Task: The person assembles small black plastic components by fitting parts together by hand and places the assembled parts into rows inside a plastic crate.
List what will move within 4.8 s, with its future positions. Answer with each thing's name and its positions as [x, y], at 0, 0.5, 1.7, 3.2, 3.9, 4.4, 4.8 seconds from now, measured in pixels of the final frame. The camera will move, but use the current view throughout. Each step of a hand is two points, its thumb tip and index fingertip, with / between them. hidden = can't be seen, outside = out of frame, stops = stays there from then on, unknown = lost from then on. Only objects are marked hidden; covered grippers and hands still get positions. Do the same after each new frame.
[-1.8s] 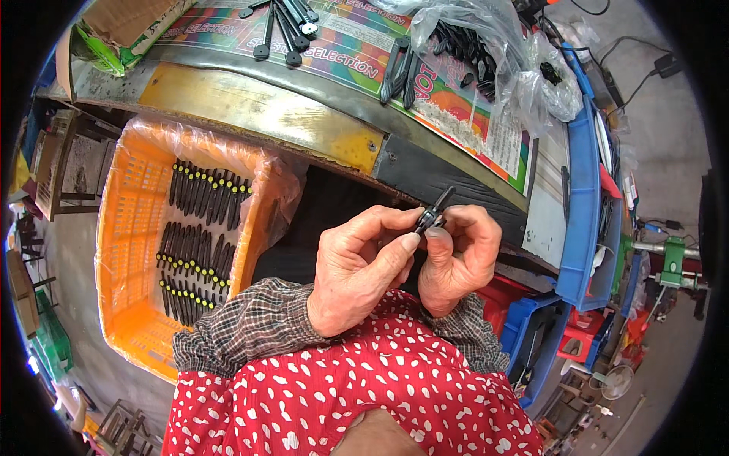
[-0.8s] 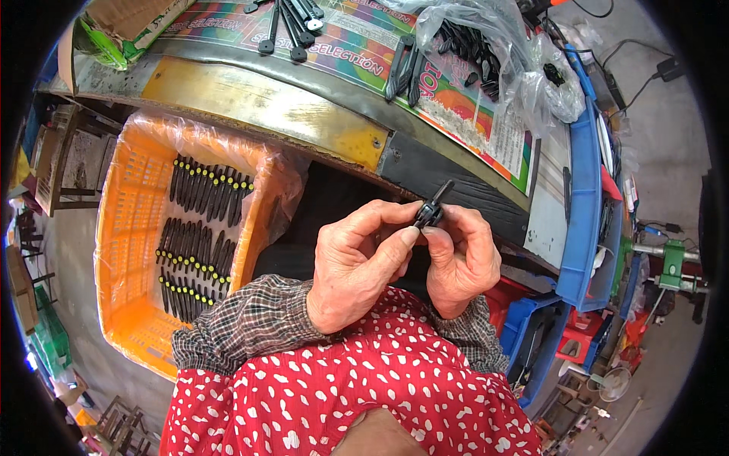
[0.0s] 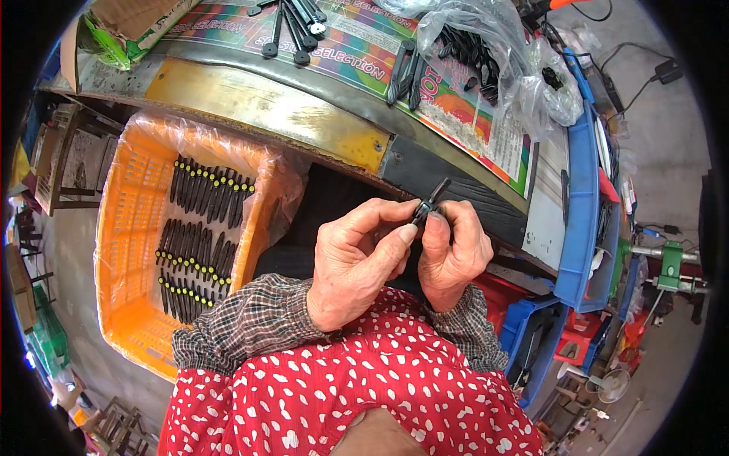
black plastic compass assembly with yellow cap: [425, 210] [426, 210] [421, 208] [425, 212] [433, 213] [437, 216] [438, 219]
left hand: [409, 234]/[420, 211] [407, 233]/[417, 209] [408, 232]/[417, 206] [409, 235]/[418, 210] [422, 225]/[430, 204] [425, 233]/[433, 212] [426, 241]/[433, 219]
right hand: [419, 213]/[439, 211] [415, 226]/[447, 205] [423, 210]/[439, 207] [422, 214]/[441, 208] [442, 215]/[457, 203] [458, 201]/[458, 201] [462, 213]/[465, 208]

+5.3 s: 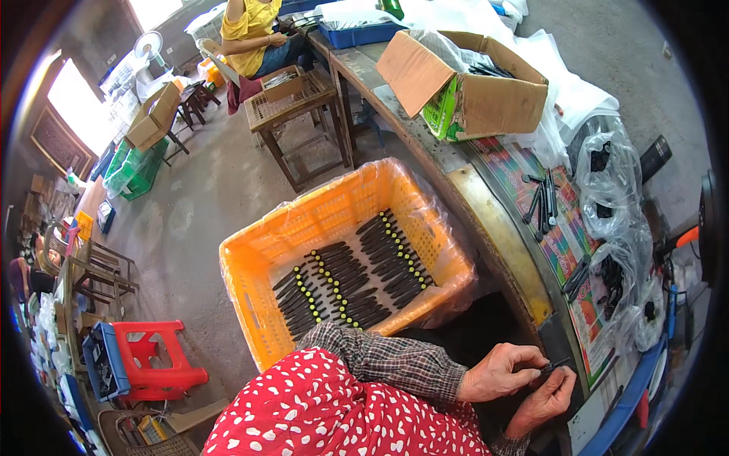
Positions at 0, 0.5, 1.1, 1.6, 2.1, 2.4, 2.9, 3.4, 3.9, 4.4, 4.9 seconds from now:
left hand: [539, 373]/[545, 366] [538, 375]/[546, 367] [535, 378]/[543, 370] [532, 382]/[541, 371] [532, 382]/[541, 370] [531, 382]/[540, 371] [531, 380]/[540, 368] [530, 378]/[539, 366] [529, 375]/[538, 365] [526, 366]/[538, 356] [522, 375]/[535, 365]
right hand: [558, 369]/[559, 369] [560, 370]/[574, 354] [559, 368]/[572, 349] [557, 374]/[578, 353] [557, 374]/[574, 354] [554, 373]/[574, 353] [550, 370]/[548, 378] [547, 372]/[549, 376] [548, 370]/[550, 369] [540, 361]/[542, 362] [535, 366]/[543, 370]

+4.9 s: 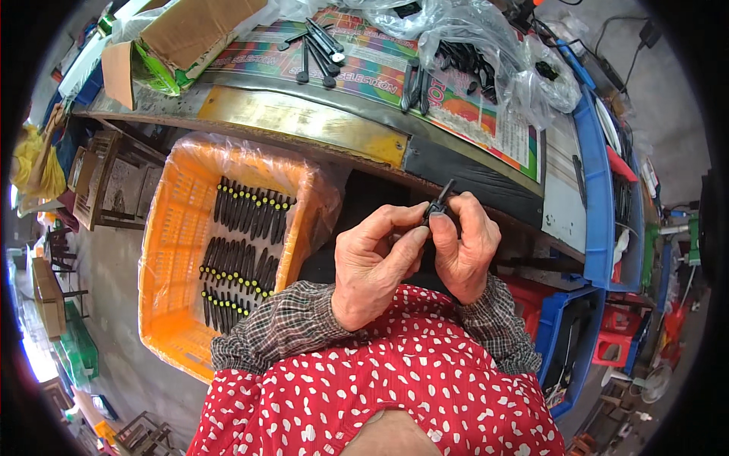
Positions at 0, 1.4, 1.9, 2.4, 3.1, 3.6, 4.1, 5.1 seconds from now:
black plastic compass assembly with yellow cap: [435, 210] [425, 209] [420, 216] [420, 214] [421, 210] [235, 244] [203, 297] [210, 293]
left hand: [422, 234]/[428, 212] [411, 232]/[416, 207] [407, 240]/[413, 213] [407, 239]/[413, 213] [396, 242]/[392, 221] [235, 252]/[232, 248] [199, 303]/[198, 301] [204, 301]/[201, 293]
right hand: [428, 213]/[446, 208] [416, 218]/[433, 210] [411, 230]/[430, 211] [409, 229]/[429, 208] [444, 204]/[436, 199] [400, 211]/[409, 211] [386, 213]/[396, 213] [376, 221]/[384, 220]

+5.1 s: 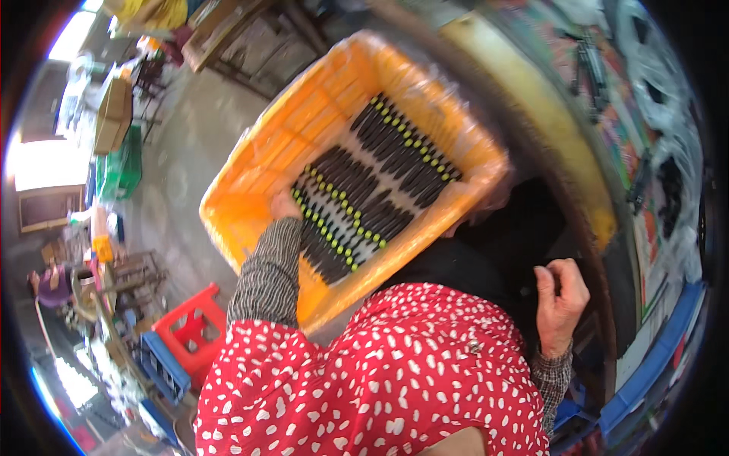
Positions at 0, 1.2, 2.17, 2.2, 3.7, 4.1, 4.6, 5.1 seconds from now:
black plastic arm with round head: hidden hidden [633, 145] [634, 145] hidden hidden [641, 65] [667, 125]
black plastic pointed arm with round head: [661, 329] [661, 329] [660, 319] [659, 320] [664, 291] [664, 294] [664, 291] [663, 313]
left hand: [286, 198]/[287, 189] [498, 138]/[507, 123] [621, 146]/[621, 135] [620, 145]/[619, 134] [633, 76]/[629, 68] [634, 78]/[630, 66] [636, 71]/[632, 60] [666, 142]/[661, 139]
right hand: [542, 266]/[549, 271] [655, 313]/[659, 314] [656, 329]/[654, 332] [656, 330]/[653, 332] [654, 295]/[664, 293] [654, 296]/[664, 295] [655, 293]/[664, 292] [654, 306]/[664, 306]

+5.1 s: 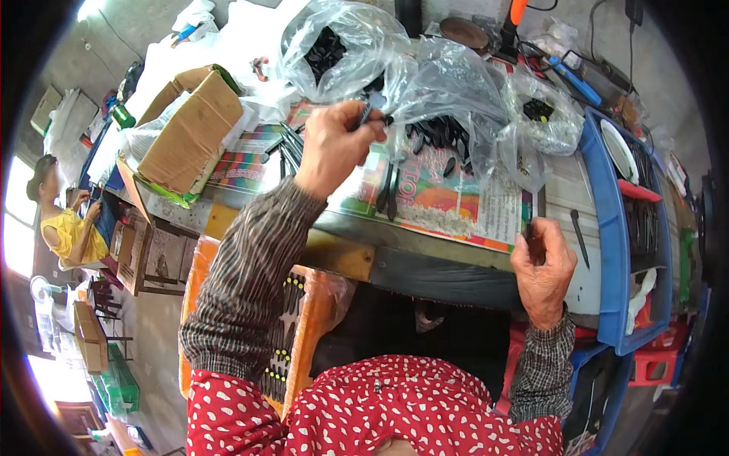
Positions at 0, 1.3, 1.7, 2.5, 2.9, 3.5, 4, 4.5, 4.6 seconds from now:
black plastic arm with round head: [367, 112] [369, 286] [373, 289] [377, 284] [376, 285] [382, 287] [374, 288] [381, 312] [384, 311]
black plastic pointed arm with round head: [530, 234] [413, 318] [402, 322] [396, 322] [396, 325] stops
small black hinge piece with pin: [387, 120] [404, 295] [402, 298] [400, 301] [399, 304] [400, 307] [403, 301] stops
left hand: [376, 126]/[376, 127] [391, 299]/[394, 294] [391, 301]/[392, 293] [388, 298]/[390, 292] [389, 299]/[392, 292] [391, 304]/[394, 294] [376, 301]/[381, 292] [376, 322]/[380, 314] [378, 324]/[383, 315]
right hand: [519, 238]/[529, 226] [416, 323]/[416, 316] [406, 330]/[407, 322] [402, 329]/[403, 324] [401, 332]/[401, 327] [402, 335]/[399, 329] [404, 334]/[401, 321] [404, 335]/[404, 306] [404, 335]/[404, 306]

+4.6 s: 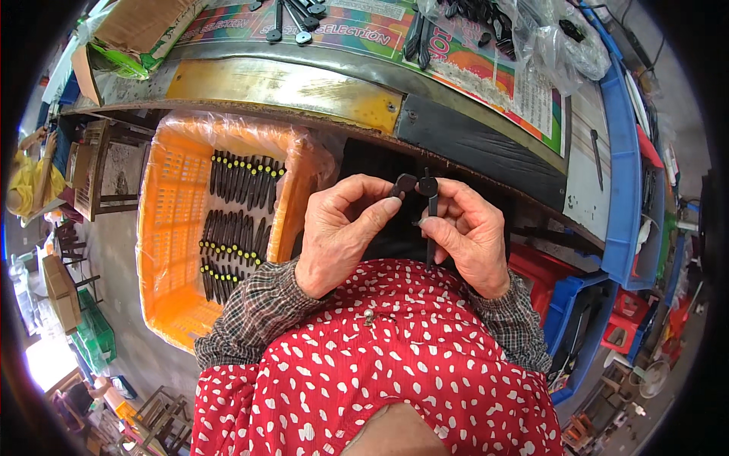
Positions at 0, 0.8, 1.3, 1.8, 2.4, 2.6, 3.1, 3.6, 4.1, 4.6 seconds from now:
black plastic arm with round head: [400, 190] [418, 201] [419, 200] [421, 199] [420, 209] [424, 215] [425, 218] [438, 202] [444, 191] [437, 168]
black plastic pointed arm with round head: [433, 207] [431, 207] [429, 208] [428, 209] [426, 204] [428, 210] [430, 214] [442, 198] [447, 188] [441, 166]
small black hinge piece with pin: [427, 178] [428, 177] [426, 176] [427, 175] [431, 193] [436, 200] [436, 208] hidden hidden hidden
left hand: [392, 206]/[396, 196] [413, 213]/[416, 208] [415, 211]/[417, 209] [416, 212]/[419, 212] [419, 223]/[418, 217] [418, 228]/[417, 221] [422, 232]/[417, 222] [436, 214]/[440, 212] [446, 202]/[447, 202] [439, 182]/[440, 180]
right hand: [425, 223]/[424, 186] [423, 222]/[425, 182] [422, 224]/[422, 181] [419, 225]/[420, 178] [430, 205]/[425, 196] [431, 210]/[431, 205] [432, 216]/[438, 214] [450, 199]/[449, 197] [455, 188]/[459, 186] [450, 164]/[456, 164]

